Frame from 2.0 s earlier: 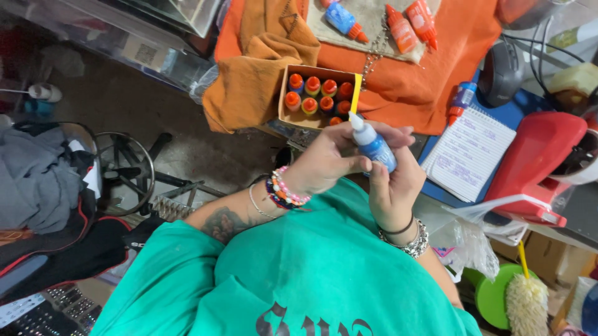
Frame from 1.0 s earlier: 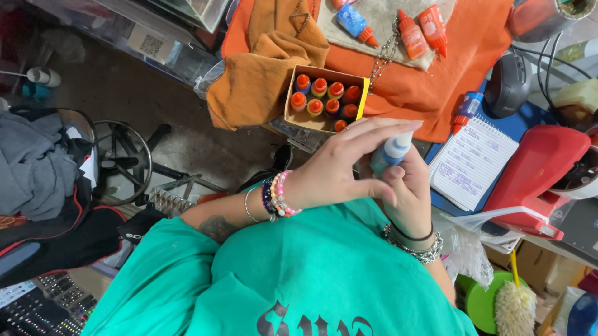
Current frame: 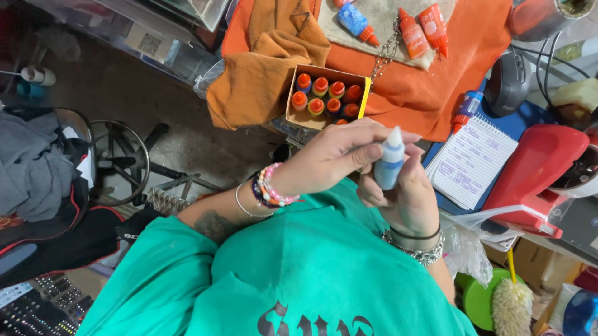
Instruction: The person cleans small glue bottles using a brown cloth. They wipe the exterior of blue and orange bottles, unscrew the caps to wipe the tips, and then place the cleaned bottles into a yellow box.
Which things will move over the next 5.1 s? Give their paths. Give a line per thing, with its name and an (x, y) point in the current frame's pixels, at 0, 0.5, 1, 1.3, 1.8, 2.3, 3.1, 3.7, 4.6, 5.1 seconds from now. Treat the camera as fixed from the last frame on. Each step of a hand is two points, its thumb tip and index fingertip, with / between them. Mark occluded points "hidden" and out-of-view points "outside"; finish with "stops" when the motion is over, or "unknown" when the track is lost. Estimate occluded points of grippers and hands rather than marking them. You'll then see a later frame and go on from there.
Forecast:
light blue glue bottle: (389, 168) (389, 175) (399, 169) (385, 164) (381, 167) (390, 159) (395, 175) (391, 189) (392, 185) (400, 174)
white nozzle cap: (394, 142) (387, 155) (398, 149) (379, 155) (379, 159) (365, 143) (366, 165) (367, 174) (358, 189) (363, 182)
left hand: (385, 150)/(408, 141) (400, 173)/(417, 159) (403, 166)/(418, 139) (402, 186)/(400, 148) (405, 189)/(407, 149) (385, 162)/(387, 131) (364, 173)/(384, 155) (370, 187)/(392, 169) (390, 204)/(406, 156) (397, 197)/(413, 150)
right hand: (421, 156)/(365, 171) (359, 192)/(365, 161) (358, 176)/(375, 190) (375, 158)/(379, 157) (354, 161)/(370, 150) (370, 173)/(382, 141) (373, 194)/(379, 157) (363, 205)/(374, 170) (391, 200)/(376, 174) (406, 190)/(380, 163)

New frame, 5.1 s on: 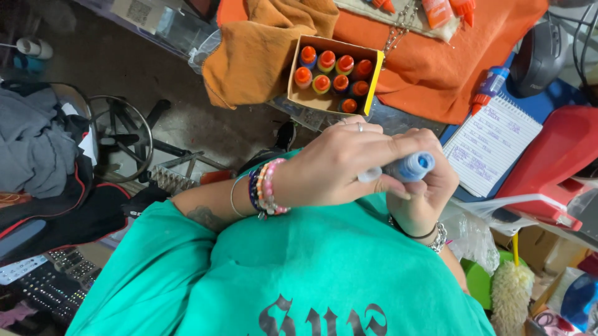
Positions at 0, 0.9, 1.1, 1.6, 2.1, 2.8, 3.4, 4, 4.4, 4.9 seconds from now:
light blue glue bottle: (411, 167) (391, 148) (389, 148) (368, 151) (365, 155) (379, 179) (381, 189) (373, 198) (380, 193) (379, 189)
white nozzle cap: (370, 175) (367, 148) (365, 140) (362, 116) (362, 135) (340, 164) (354, 177) (345, 187) (357, 183) (359, 174)
left hand: (407, 192)/(427, 141) (394, 175)/(406, 102) (378, 159)/(389, 91) (363, 136)/(380, 95) (366, 145)/(373, 118) (348, 175)/(351, 151) (361, 186)/(352, 171) (350, 198)/(347, 184) (362, 194)/(355, 171) (366, 190)/(361, 160)
right hand: (418, 186)/(390, 153) (386, 166)/(389, 131) (378, 164)/(382, 130) (363, 170)/(367, 135) (372, 167)/(357, 142) (350, 185)/(371, 154) (355, 191)/(377, 172) (347, 200)/(364, 183) (354, 190)/(365, 173) (356, 183)/(362, 172)

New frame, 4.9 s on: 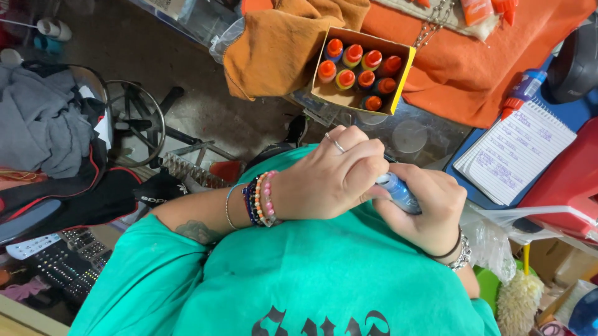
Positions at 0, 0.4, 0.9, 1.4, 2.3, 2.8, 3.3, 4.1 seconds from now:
light blue glue bottle: (400, 193) (390, 193) (382, 199) (385, 198) (400, 189) (411, 184) (422, 188) (402, 162)
white nozzle cap: (382, 178) (364, 176) hidden hidden hidden (388, 147) (403, 187) (382, 113)
left hand: (388, 195)/(384, 164) (374, 194)/(375, 169) (364, 179)/(364, 181) (370, 169)/(363, 176) (391, 171)/(383, 172) (390, 147)/(412, 142) (411, 194)/(426, 175) (384, 118)/(403, 114)
right hand: (376, 186)/(383, 175) (365, 184)/(370, 174) (360, 188)/(365, 183) (360, 189)/(366, 188) (369, 191)/(380, 191) (382, 211)/(386, 166) (408, 217)/(400, 179) (390, 171)/(402, 140)

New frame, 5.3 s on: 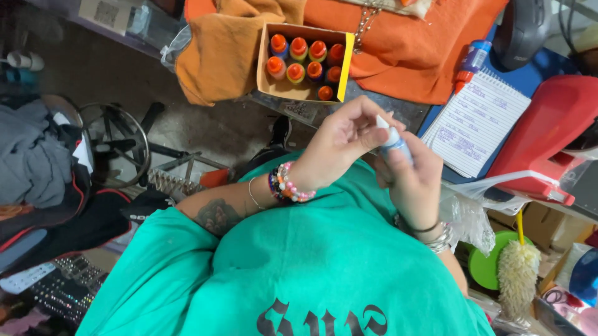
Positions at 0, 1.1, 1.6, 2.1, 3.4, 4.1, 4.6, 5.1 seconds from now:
light blue glue bottle: (396, 150) (473, 155) (472, 127) stops
white nozzle cap: (386, 131) (481, 141) (496, 126) stops
dark blue glue bottle with orange cap: (472, 63) (472, 63) (472, 63) (471, 57) (227, 99) (212, 104) (304, 89) (335, 92)
brown cloth: (231, 44) (231, 44) (231, 44) (231, 44) (231, 44) (238, 14) outside outside
left hand: (390, 133)/(394, 118) (489, 156)/(497, 139) (487, 89)/(477, 68) (456, 76)/(451, 61) (186, 79)/(194, 79) (199, 89)/(201, 68) (195, 23)/(199, 17) (196, 8)/outside
right hand: (394, 147)/(383, 146) (468, 154)/(434, 158) (468, 171)/(458, 182) (469, 157)/(447, 161) (218, 106)/(214, 96) (207, 89)/(197, 90) (293, 89)/(310, 77) (340, 89)/(351, 78)

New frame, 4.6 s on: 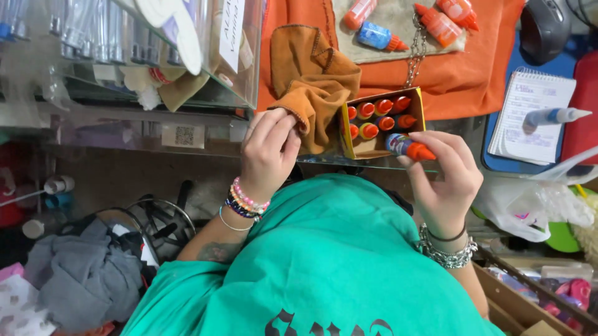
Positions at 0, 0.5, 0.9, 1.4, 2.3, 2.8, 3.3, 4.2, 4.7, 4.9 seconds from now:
dark blue glue bottle with orange cap: (408, 147) (443, 142) (439, 140) (396, 140) (380, 142) stops
orange glue bottle: (360, 11) (360, 11) (360, 11) (360, 11) outside outside (381, 148) (278, 197) (291, 165) (293, 168)
brown cloth: (312, 84) (310, 85) (303, 96) stops
left hand: (295, 126)/(297, 120) (315, 120)/(313, 107) (364, 126)/(364, 120) (379, 153)/(370, 143) (361, 16)/outside (379, 1)/(374, 3) (372, 168)/(356, 109) (275, 204)/(267, 163) (256, 157)/(248, 164) (269, 144)/(255, 148)
right hand: (399, 151)/(413, 137) (457, 142)/(447, 125) (448, 139)/(441, 124) (390, 143)/(395, 128) (411, 131)/(421, 133) (444, 119)/(443, 105) (369, 177)/(363, 141) (275, 204)/(297, 146) (292, 173)/(310, 133) (299, 173)/(311, 135)

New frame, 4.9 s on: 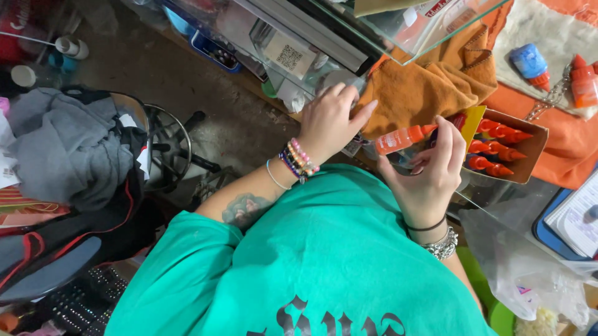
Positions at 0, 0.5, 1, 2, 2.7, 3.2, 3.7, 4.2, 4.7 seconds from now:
orange glue bottle: (404, 139) (432, 138) (443, 134) (450, 108) (441, 129) (465, 151) (447, 150) (430, 151) (412, 156)
brown cloth: (428, 84) (437, 86) (438, 80) (444, 74) (442, 72) (450, 71) (444, 73) (424, 82) (435, 89)
left hand: (376, 108)/(353, 105) (396, 143)/(397, 145) (395, 129)/(404, 132) (427, 117)/(427, 108) (420, 103)/(425, 92) (442, 141)/(418, 130) (435, 115)/(407, 121) (373, 95)/(384, 97) (403, 158)/(413, 136)
right hand: (390, 149)/(443, 117) (402, 145)/(469, 127) (403, 141)/(469, 121) (419, 122)/(464, 93) (439, 139)/(415, 141) (475, 157)/(440, 179) (442, 157)/(459, 155) (425, 166)/(400, 150) (397, 167)/(383, 140)

